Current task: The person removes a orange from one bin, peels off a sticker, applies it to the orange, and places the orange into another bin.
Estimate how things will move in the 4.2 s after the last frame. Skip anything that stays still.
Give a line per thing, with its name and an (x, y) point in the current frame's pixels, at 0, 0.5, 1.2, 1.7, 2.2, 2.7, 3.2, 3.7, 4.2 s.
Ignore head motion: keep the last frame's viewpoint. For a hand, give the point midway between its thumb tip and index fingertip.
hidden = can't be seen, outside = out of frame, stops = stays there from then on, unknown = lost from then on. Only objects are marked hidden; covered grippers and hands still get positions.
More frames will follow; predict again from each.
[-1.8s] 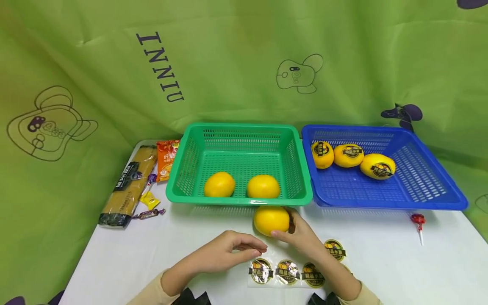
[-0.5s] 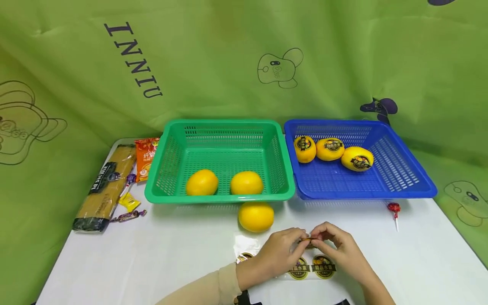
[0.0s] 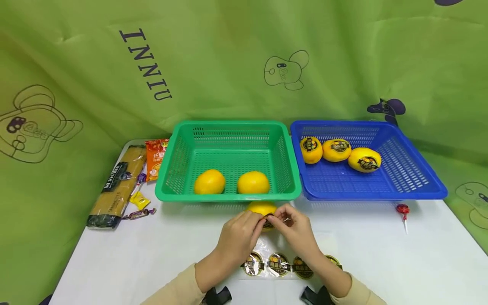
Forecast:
orange: (262, 213) (263, 217) (263, 217) (263, 223) (354, 187) (379, 167) (381, 178) (375, 183) hidden
round black and gold sticker: (267, 220) (266, 218) (265, 219) (267, 224) (360, 183) (388, 161) (389, 173) (379, 178) hidden
left hand: (265, 224) (262, 218) (258, 219) (260, 228) (346, 189) (378, 165) (380, 174) (374, 179) unknown
right hand: (273, 222) (265, 217) (282, 220) (358, 195) stops

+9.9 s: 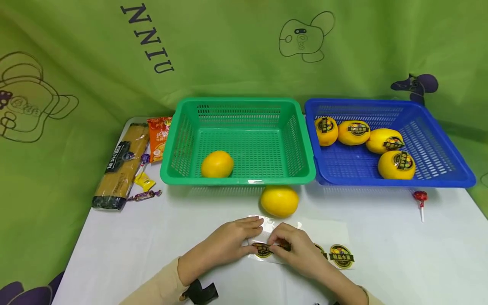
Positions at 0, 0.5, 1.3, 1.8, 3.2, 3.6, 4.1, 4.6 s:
orange: (279, 201) (279, 201) (280, 201) (280, 203) (336, 181) (361, 147) (363, 166) (368, 170)
round black and gold sticker: (262, 249) (280, 221) (280, 202) (281, 202) (332, 181) (363, 146) (362, 164) (367, 168)
left hand: (260, 242) (271, 227) (282, 202) (280, 202) (336, 176) (363, 142) (364, 161) (369, 163)
right hand: (268, 249) (286, 226) (284, 199) (292, 201) (352, 192) (361, 197) (350, 201) (344, 202)

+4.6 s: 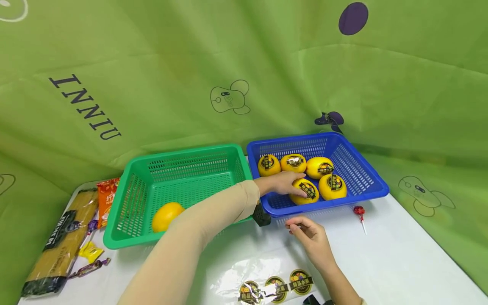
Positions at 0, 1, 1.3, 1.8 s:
left hand: (308, 186) (290, 180) (233, 238) (180, 233)
right hand: (289, 226) (290, 227) (288, 225) (198, 175)

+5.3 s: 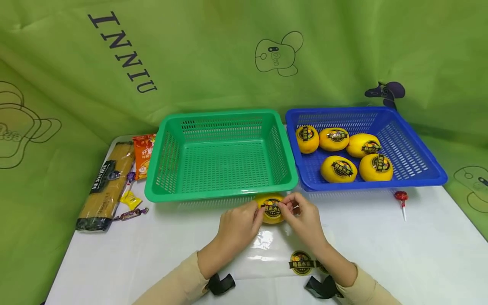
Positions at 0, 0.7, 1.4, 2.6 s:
orange: (271, 208) (272, 208) (272, 214) (319, 169)
round black and gold sticker: (271, 208) (273, 208) (274, 215) (324, 167)
left hand: (259, 216) (270, 210) (269, 218) (321, 162)

